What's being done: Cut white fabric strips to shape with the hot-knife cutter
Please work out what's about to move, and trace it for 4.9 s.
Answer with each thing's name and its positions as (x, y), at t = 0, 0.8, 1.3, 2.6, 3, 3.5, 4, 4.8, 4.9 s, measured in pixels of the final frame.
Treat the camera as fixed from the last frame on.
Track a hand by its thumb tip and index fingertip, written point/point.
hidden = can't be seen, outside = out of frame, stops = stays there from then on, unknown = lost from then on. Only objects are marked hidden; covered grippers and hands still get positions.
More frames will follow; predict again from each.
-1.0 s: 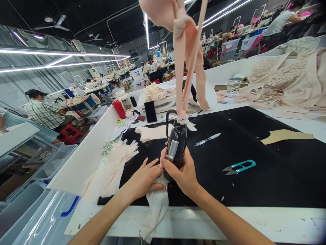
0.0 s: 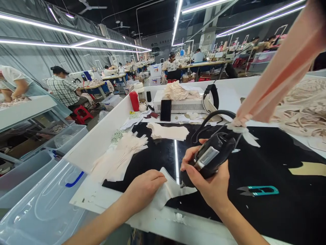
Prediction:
black hot-knife cutter: (211, 156) (228, 168) (233, 170) (194, 151) (200, 153) (203, 154) (211, 157) (207, 158) (214, 160)
white fabric piece: (166, 192) (169, 198) (172, 199) stops
left hand: (157, 182)/(167, 181) (163, 180)/(169, 181) (164, 186)/(168, 185) (164, 186)/(168, 185) (165, 188)/(168, 187) (165, 188)/(168, 186) (173, 196)/(176, 194) (168, 197)/(175, 195) (169, 199)/(176, 196)
right hand: (183, 162)/(198, 149) (194, 172)/(213, 155) (200, 173)/(217, 157) (174, 152)/(186, 141) (179, 156)/(193, 144) (180, 156)/(195, 144) (186, 160)/(203, 146) (185, 160)/(199, 148) (188, 161)/(204, 147)

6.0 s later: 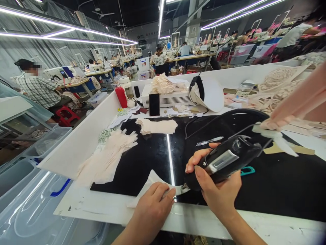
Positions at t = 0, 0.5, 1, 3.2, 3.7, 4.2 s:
black hot-knife cutter: (224, 161) (217, 156) (205, 156) (221, 129) stops
white fabric piece: (154, 189) (154, 186) (153, 186) (165, 164) (155, 164) (146, 164)
left hand: (171, 197)/(176, 190) (170, 197)/(175, 190) (169, 197)/(175, 190) (141, 131)/(143, 128) unknown
right hand: (191, 163)/(211, 148) (181, 159)/(201, 148) (177, 159)/(194, 149) unknown

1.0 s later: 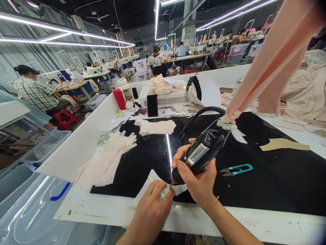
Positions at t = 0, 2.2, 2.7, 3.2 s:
black hot-knife cutter: (199, 155) (213, 129) stops
white fabric piece: (153, 186) (165, 165) (155, 165) (146, 165)
left hand: (169, 197)/(175, 190) (140, 132)/(142, 130) unknown

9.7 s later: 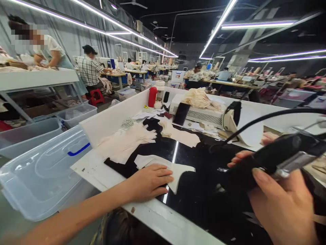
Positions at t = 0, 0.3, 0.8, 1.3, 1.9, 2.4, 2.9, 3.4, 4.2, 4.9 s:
black hot-knife cutter: (273, 163) (258, 165) (249, 171) (244, 172) (246, 176) (249, 177) (249, 177) (249, 176) (247, 177) (245, 174)
left hand: (169, 192)/(175, 180) (170, 192)/(178, 183) (178, 191)/(173, 196) (178, 191)/(179, 195) (181, 190)/(182, 194) (177, 190)/(181, 196) (178, 202)/(182, 197) (179, 202)/(180, 193) (176, 203)/(179, 196) (175, 200)/(179, 196)
right hand: (251, 165)/(261, 145) (244, 181)/(244, 141) (221, 179)/(224, 160) (214, 174)/(223, 160) (214, 179)/(223, 162) (217, 181)/(226, 164) (217, 180)/(226, 163) (216, 178)/(225, 162) (214, 178)/(225, 163) (218, 174)/(228, 161)

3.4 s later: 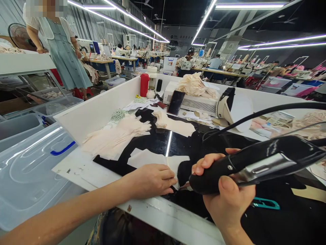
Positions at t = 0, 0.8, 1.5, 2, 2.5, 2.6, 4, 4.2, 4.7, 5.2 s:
black hot-knife cutter: (254, 165) (250, 166) (249, 163) (243, 163) (242, 162) (241, 163) (244, 174) (264, 155) (258, 154) (256, 152)
white fabric piece: (158, 162) (157, 162) (157, 161) (157, 162) (157, 161) (157, 161) (156, 172) (156, 172) (150, 171) (148, 169)
left hand: (176, 192)/(176, 183) (173, 194)/(176, 186) (172, 191)/(176, 186) (172, 191)/(177, 186) (172, 191)/(177, 186) (172, 191)/(177, 186) (171, 208)/(173, 202) (171, 197)/(175, 194) (184, 190)/(191, 185) (181, 188)/(186, 183)
right hand: (218, 170)/(226, 151) (215, 170)/(225, 153) (220, 165)/(229, 149) (212, 167)/(223, 151) (213, 166)/(222, 149) (212, 166)/(221, 150) (223, 177)/(229, 159) (226, 155)/(242, 146) (228, 151)/(238, 152) (226, 152)/(235, 151)

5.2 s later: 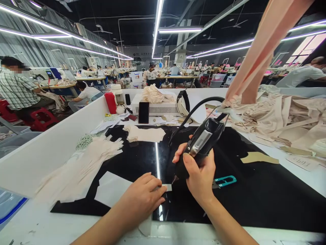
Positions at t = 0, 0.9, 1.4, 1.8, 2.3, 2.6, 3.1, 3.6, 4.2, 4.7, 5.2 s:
black hot-knife cutter: (200, 144) (199, 145) (201, 151) (205, 153) (210, 152) (207, 153) (208, 154) (202, 151) (196, 153) (201, 152) (199, 159)
left hand: (164, 198)/(168, 191) (165, 197)/(169, 191) (164, 198)/(168, 191) (162, 200)/(165, 195) (159, 201)/(165, 200) (158, 201)/(163, 201) (155, 201)/(166, 201) (157, 203)/(166, 202) (158, 204)/(168, 202) (157, 204)/(166, 202) (158, 204)/(165, 203)
right hand: (181, 151)/(189, 148) (181, 152)/(189, 150) (183, 157)/(191, 150) (184, 160)/(193, 153) (188, 158)/(197, 150) (185, 159)/(194, 153) (186, 161)/(195, 155) (182, 157)/(190, 146) (178, 158)/(186, 147) (182, 158)/(190, 147) (179, 166)/(185, 153)

